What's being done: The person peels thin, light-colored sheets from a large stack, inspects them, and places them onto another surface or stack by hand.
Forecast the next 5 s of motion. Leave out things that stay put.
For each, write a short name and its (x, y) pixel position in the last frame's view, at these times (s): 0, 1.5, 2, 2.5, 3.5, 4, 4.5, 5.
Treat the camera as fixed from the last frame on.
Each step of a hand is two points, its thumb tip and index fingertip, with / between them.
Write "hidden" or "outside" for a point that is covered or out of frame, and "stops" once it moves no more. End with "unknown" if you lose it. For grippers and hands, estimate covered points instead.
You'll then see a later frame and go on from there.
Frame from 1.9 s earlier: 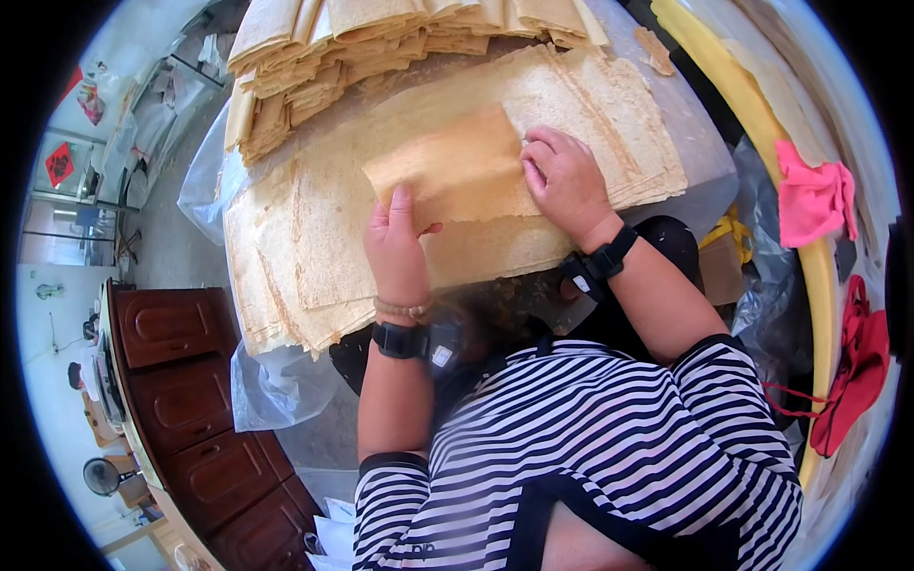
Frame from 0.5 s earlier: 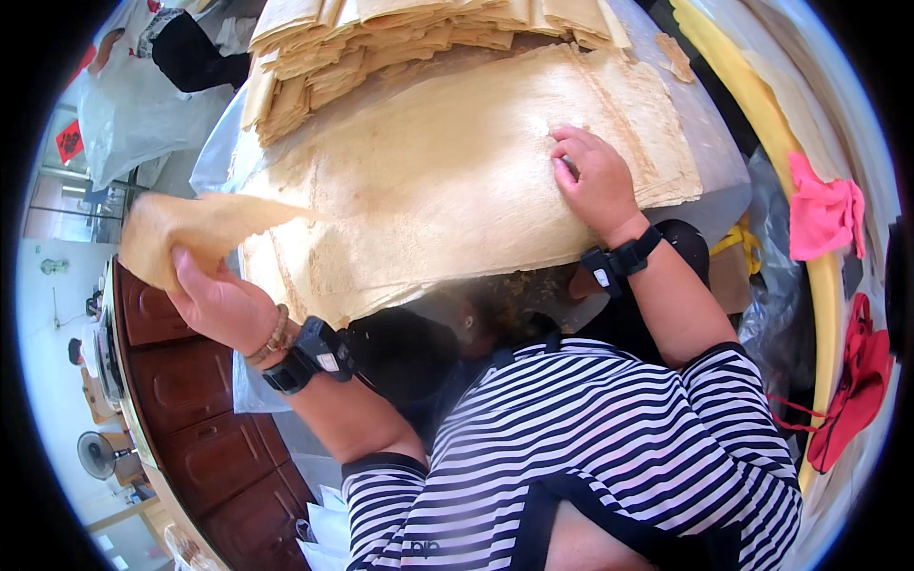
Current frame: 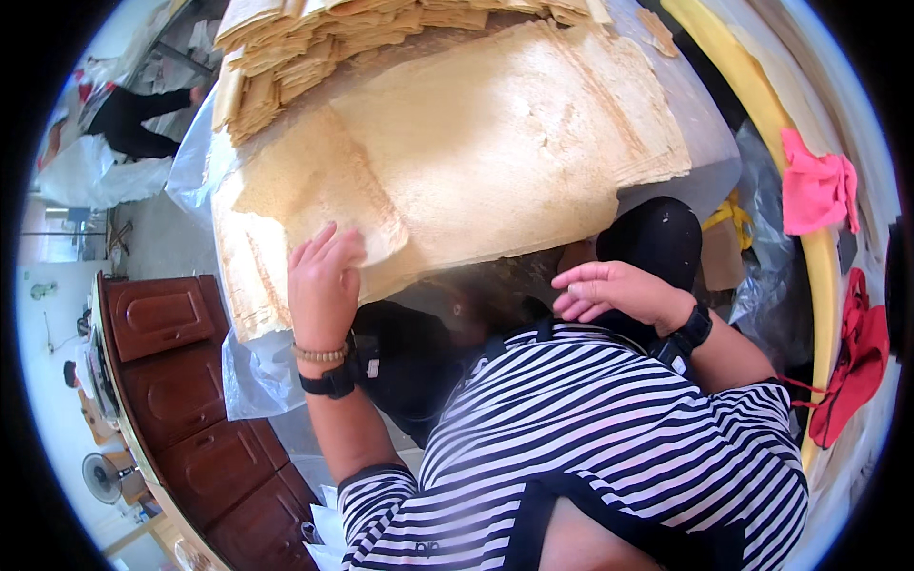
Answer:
small tan sheet piece with brown edge: (326, 186) (276, 253) (298, 241) (278, 223) stops
large thin tan sheet: (486, 157) (461, 169) (536, 177) (514, 170) (420, 190) (443, 173) (453, 172) (455, 178)
left hand: (343, 260)/(355, 253) (244, 294)/(234, 281) (250, 299)/(233, 278) (322, 283)/(312, 259) (336, 290)/(327, 270) (431, 267)/(435, 229) (454, 266)/(460, 225) (419, 208)/(401, 172)
right hand: (572, 286)/(555, 284) (634, 177)/(622, 170) (658, 176)/(665, 155) (672, 168)/(676, 150) (546, 217)/(513, 203) (545, 225)/(510, 219) (541, 237)/(500, 231) (521, 229)/(502, 185)

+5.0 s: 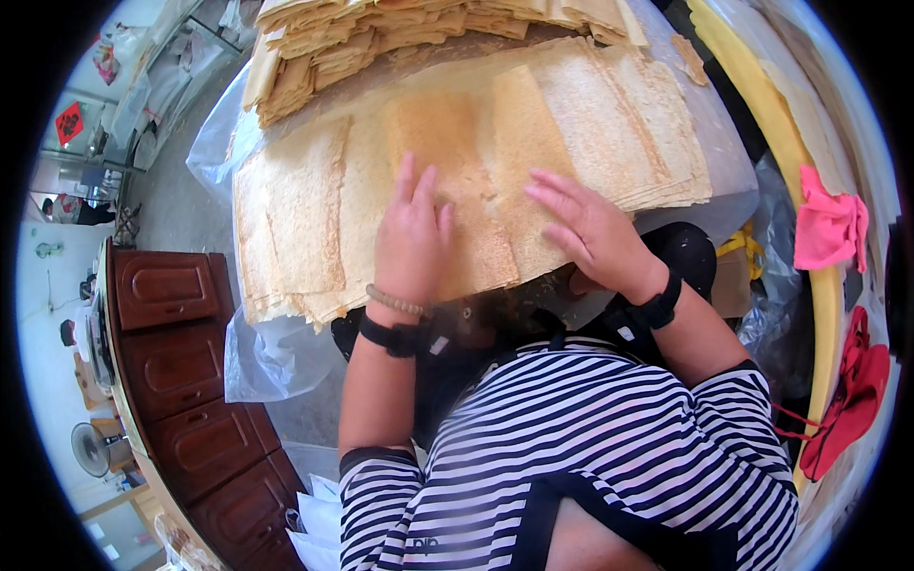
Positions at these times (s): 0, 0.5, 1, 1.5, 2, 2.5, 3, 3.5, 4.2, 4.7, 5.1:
large thin tan sheet: (483, 183) (488, 184) (488, 182) (477, 178) (477, 193) (449, 176) (505, 202) (504, 196) (496, 182) (502, 175) (492, 183)
left hand: (446, 208)/(432, 171) (451, 186)/(434, 158) (451, 189)/(437, 161) (448, 183)/(419, 149) (414, 176)/(410, 194) (402, 215)/(415, 214) (465, 324)/(443, 277) (411, 234)/(415, 229) (418, 188)/(390, 195) (513, 199)/(492, 154) (470, 200)/(448, 158)
right hand: (545, 239)/(532, 195) (532, 202)/(531, 163) (524, 178)/(516, 135) (531, 182)/(517, 134) (539, 215)/(526, 170) (547, 266)/(514, 221) (605, 222)/(592, 215) (593, 177)/(584, 172) (575, 144)/(589, 150) (554, 158)/(557, 101) (525, 194)/(520, 147)

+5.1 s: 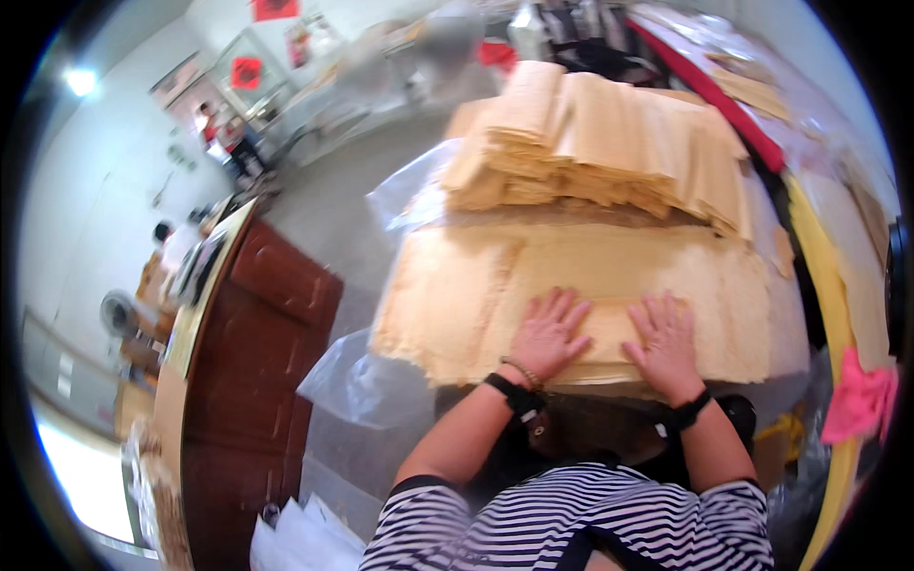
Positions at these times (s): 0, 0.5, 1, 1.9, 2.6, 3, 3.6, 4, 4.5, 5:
small tan sheet piece with brown edge: (468, 297) (468, 297) (468, 297) (468, 297) (468, 297) (468, 297) (470, 283) (435, 274) (553, 313) (595, 271)
large thin tan sheet: (610, 331) (634, 335) (718, 172) (682, 147) (682, 147) (682, 147) (682, 147) (682, 147) hidden hidden
left hand: (587, 338)/(583, 301) (579, 319)/(572, 310) (680, 184)/(673, 188) (458, 397)/(459, 390) (475, 397)/(454, 377) (476, 403)/(464, 385) (481, 322)/(478, 311) (412, 302)/(409, 291) (543, 352)/(561, 327) (559, 240)/(570, 226)
right hand: (627, 347)/(635, 310) (690, 317)/(708, 287) (725, 314)/(737, 299) (719, 315)/(725, 303) (723, 310)/(726, 300) (723, 311)/(726, 301) (729, 359)/(729, 349) (721, 384)/(713, 369) stops

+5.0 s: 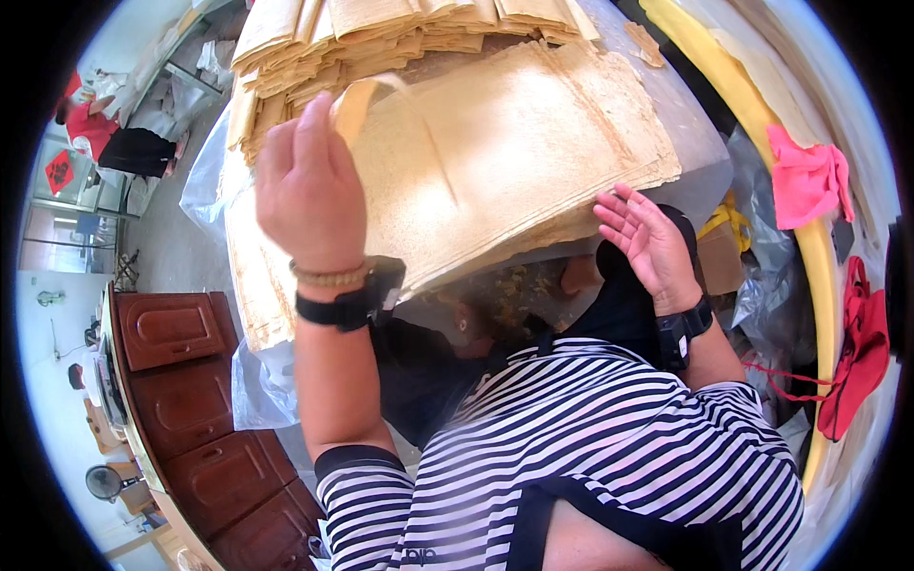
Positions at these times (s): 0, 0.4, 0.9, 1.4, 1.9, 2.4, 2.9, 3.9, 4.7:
small tan sheet piece with brown edge: (393, 131) (446, 174) (422, 166) stops
large thin tan sheet: (493, 157) (493, 157) (493, 157) (493, 157) (493, 157) (493, 157) (494, 139) (489, 143) (481, 135)
left hand: (330, 121)/(333, 98) (390, 243)/(398, 223) (551, 221)/(555, 177) (539, 194)/(547, 174) (518, 247)/(537, 225) (538, 214)/(543, 185) (604, 182)/(598, 160) (583, 164)/(581, 161) (558, 163)/(554, 153)
right hand: (634, 199)/(617, 186) (653, 193)/(634, 178) (657, 187)/(638, 175) (654, 194)/(626, 189) (655, 178)/(632, 171) (643, 165)/(622, 165) (621, 177)/(612, 180) (612, 177)/(610, 168) (621, 170)/(608, 165)

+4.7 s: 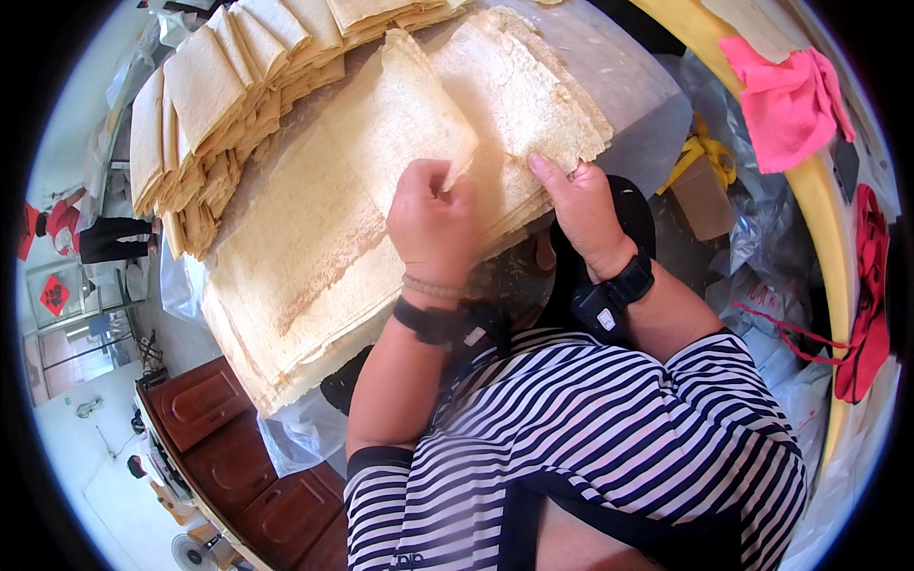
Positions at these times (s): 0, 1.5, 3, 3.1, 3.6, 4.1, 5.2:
large thin tan sheet: (393, 150) (354, 194) (366, 203) (360, 245) (360, 245) (357, 256) (354, 263)
left hand: (455, 177)/(446, 168) (300, 258)/(282, 237) (379, 336)/(374, 276) (378, 347)/(380, 302) (302, 392)/(316, 384) (301, 378)/(307, 372) (304, 369)/(316, 364)
right hand: (533, 159)/(519, 154) (553, 133)/(543, 132) (420, 266)/(418, 231) (430, 239)/(435, 224) (485, 180)/(483, 204) (307, 380)/(284, 366) (283, 358)/(284, 353)

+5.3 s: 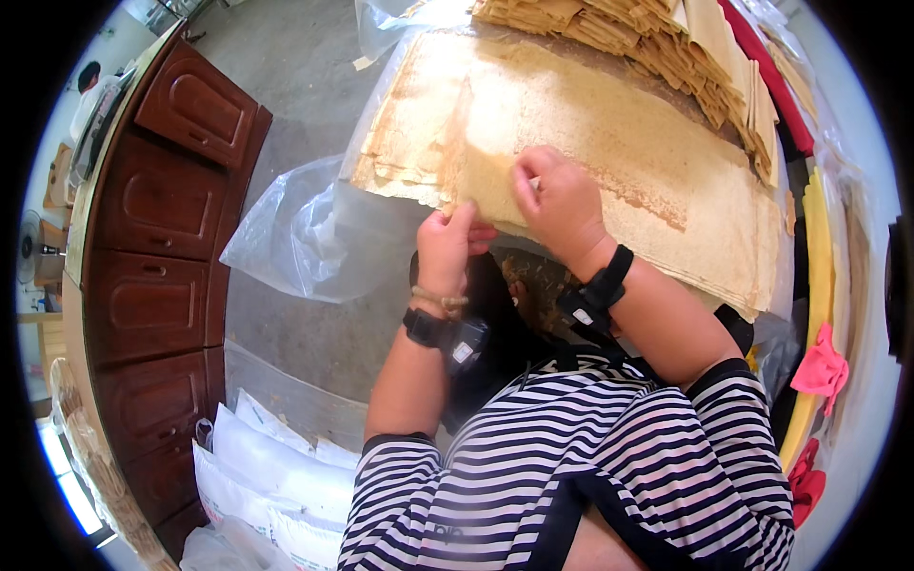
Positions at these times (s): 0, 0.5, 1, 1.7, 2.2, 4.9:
large thin tan sheet: (600, 193) (560, 156) (579, 127) (660, 146) (716, 180) hidden
left hand: (469, 199)/(474, 211) (472, 203)/(466, 227) (513, 151)/(517, 142) (569, 141)/(574, 123) (594, 151)/(603, 125) (672, 228)/(693, 207)
right hand: (516, 174)/(521, 172) (549, 151)/(550, 173) (609, 137)/(599, 160) (739, 150)/(722, 140) (826, 198)/(806, 176) unknown

